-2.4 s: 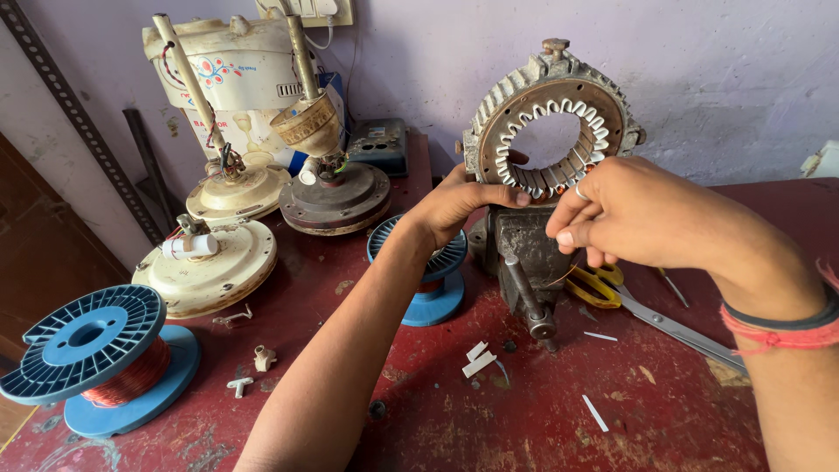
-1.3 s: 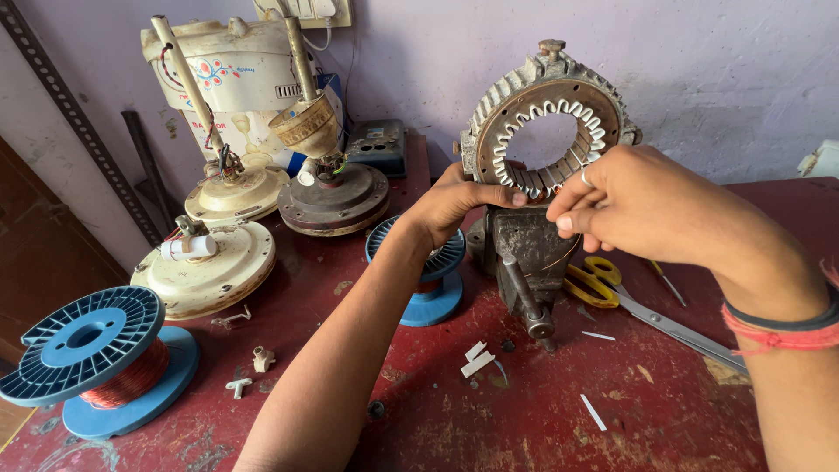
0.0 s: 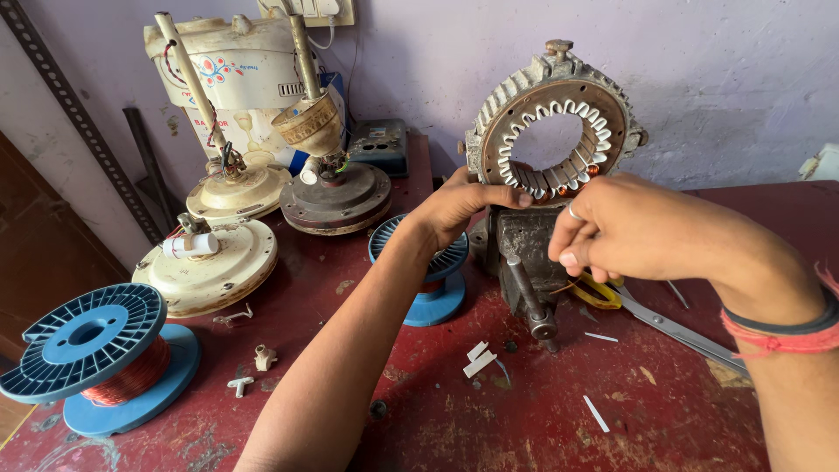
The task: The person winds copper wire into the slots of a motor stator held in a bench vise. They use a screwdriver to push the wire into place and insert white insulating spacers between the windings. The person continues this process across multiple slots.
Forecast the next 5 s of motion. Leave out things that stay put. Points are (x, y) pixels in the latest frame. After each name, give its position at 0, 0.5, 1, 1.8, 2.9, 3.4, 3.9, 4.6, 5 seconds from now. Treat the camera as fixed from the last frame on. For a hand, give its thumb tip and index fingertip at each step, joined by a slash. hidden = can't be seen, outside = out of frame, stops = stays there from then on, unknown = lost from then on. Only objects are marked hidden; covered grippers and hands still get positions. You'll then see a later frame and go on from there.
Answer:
yellow-handled screwdriver: (673, 287) (673, 287) (673, 287) (673, 287) (673, 287) (673, 287) (683, 238) (804, 139) (611, 94)
thin copper wire strand: (564, 286) (576, 272) (579, 276) (574, 276) (567, 291) (563, 280) stops
left hand: (524, 204)/(524, 176) (523, 206)/(526, 179) (527, 208)/(530, 179) (527, 199)/(527, 176) (528, 202)/(527, 164) stops
right hand: (581, 255)/(561, 259) (560, 221)/(552, 192) (549, 214)/(542, 196) (563, 211)/(564, 195) (557, 271)/(588, 278) (642, 241)/(668, 238) (665, 261)/(666, 263) (664, 175)/(673, 168) (563, 150)/(552, 139)

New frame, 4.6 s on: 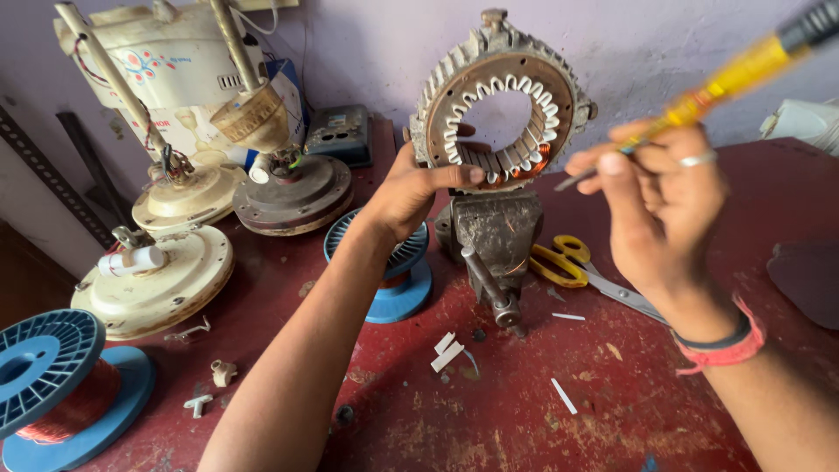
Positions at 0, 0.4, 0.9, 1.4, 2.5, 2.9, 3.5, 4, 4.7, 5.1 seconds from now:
yellow-handled screwdriver: (701, 100) (514, 61) (507, 72) (498, 77) (510, 64) (515, 62) (461, 86) (483, 76) (510, 65) (498, 71)
left hand: (475, 179)/(475, 137) (478, 184)/(476, 139) (480, 183)/(476, 144) (478, 183)/(478, 146) stops
right hand: (610, 148)/(620, 140) (506, 129)/(494, 118) (498, 128)/(504, 117) (498, 131)/(507, 124) (507, 117)/(514, 109) (506, 114)/(512, 106) (495, 135)/(501, 120) (494, 134)/(500, 126) (506, 121)/(506, 110) (501, 126)/(505, 115)

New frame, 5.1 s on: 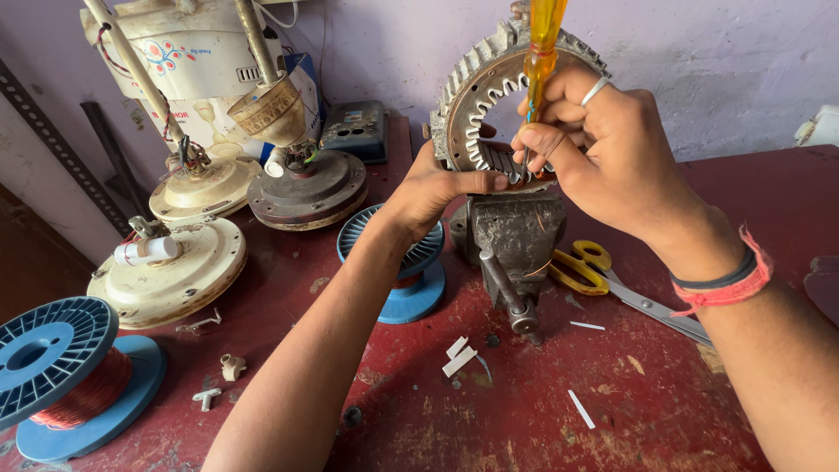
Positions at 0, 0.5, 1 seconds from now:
yellow-handled screwdriver: (540, 62) (558, 55) (548, 56)

